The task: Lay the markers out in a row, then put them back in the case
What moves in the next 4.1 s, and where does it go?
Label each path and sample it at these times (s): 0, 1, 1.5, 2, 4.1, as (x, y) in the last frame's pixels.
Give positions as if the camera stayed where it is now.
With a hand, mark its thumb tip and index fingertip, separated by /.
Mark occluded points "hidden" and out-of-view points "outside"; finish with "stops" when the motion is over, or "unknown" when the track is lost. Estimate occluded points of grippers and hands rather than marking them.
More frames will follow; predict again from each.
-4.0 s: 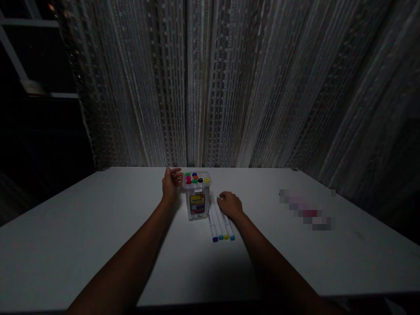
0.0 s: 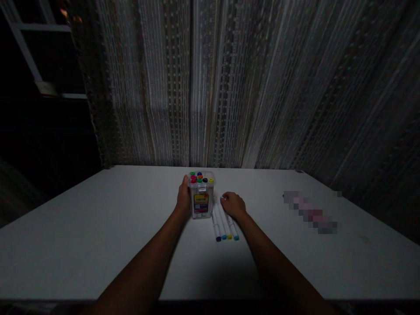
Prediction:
left hand: (187, 175)/(198, 177) (188, 170)/(199, 176) (190, 165)/(195, 168) (187, 170)/(197, 175) (187, 170)/(199, 177)

